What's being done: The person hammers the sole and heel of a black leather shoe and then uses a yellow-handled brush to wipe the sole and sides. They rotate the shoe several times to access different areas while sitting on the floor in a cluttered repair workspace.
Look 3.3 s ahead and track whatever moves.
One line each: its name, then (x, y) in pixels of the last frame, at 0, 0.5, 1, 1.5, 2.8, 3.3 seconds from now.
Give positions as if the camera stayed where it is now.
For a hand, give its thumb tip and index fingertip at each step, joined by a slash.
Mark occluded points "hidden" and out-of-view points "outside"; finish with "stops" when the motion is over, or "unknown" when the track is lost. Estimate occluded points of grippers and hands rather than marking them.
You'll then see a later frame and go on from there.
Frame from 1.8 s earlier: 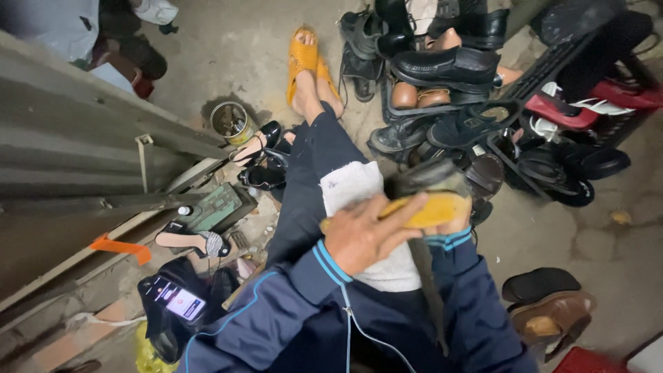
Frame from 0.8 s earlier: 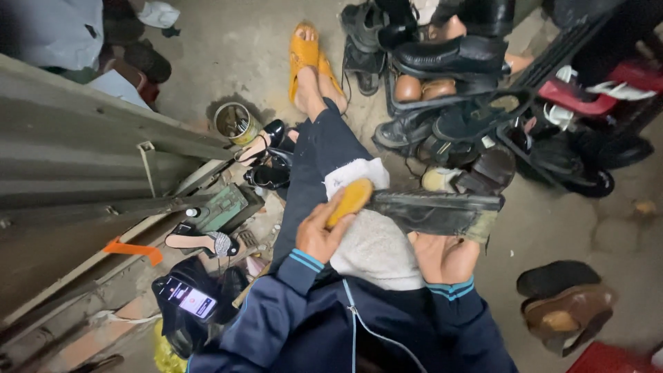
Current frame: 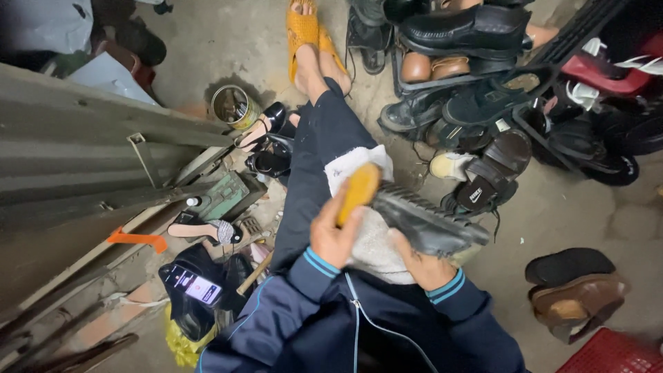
yellow wooden shoe brush: (357, 194) (365, 186) (377, 205) (380, 205) (394, 211) (390, 198)
black leather shoe: (427, 223) (424, 218) (386, 196) (383, 194) (373, 199) (381, 196)
left hand: (363, 210)/(347, 184) (374, 205)/(362, 177) (375, 216)/(368, 186) (373, 217)/(365, 192) (386, 226)/(382, 187) (386, 215)/(378, 179)
right hand: (389, 240)/(402, 217) (410, 203)/(405, 213) (415, 178)/(386, 194) (414, 169)/(385, 171) (408, 200)/(383, 182) (421, 193)/(393, 174)

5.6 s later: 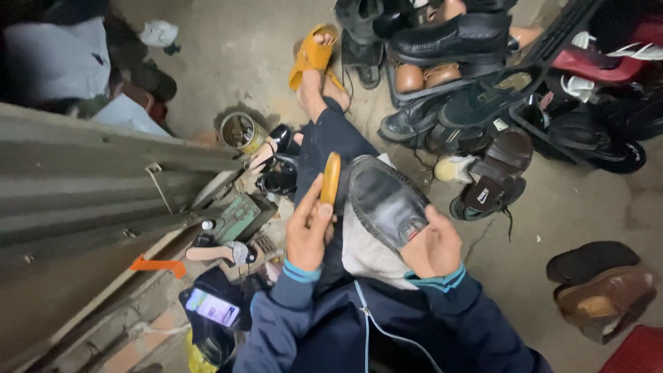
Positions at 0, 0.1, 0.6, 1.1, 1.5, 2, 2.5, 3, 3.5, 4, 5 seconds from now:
yellow wooden shoe brush: (330, 181) (333, 188) (353, 227) (369, 213) (350, 186) (343, 186) (348, 182) (357, 186) (366, 196) (371, 190) (357, 176)
black leather shoe: (394, 209) (390, 202) (389, 187) (379, 191) (379, 197) (377, 198) (373, 198) (377, 195) (382, 198) (384, 204) (393, 225)
left hand: (328, 208)/(320, 183) (330, 215)/(324, 189) (352, 234)/(337, 206) (369, 225)/(358, 198) (358, 201)/(345, 178) (352, 205)/(345, 183) (357, 203)/(349, 176) (364, 208)/(358, 182) (371, 222)/(368, 183) (380, 225)/(379, 189) (362, 202)/(354, 162)
right hand: (421, 202)/(392, 181) (437, 184)/(394, 171) (447, 171)/(399, 153) (416, 184)/(372, 180) (403, 172)/(365, 177) (394, 233)/(370, 216) (373, 221)/(378, 221) (373, 219)/(376, 220) (375, 220)/(372, 211) (386, 232)/(397, 238) (379, 242)/(370, 223)

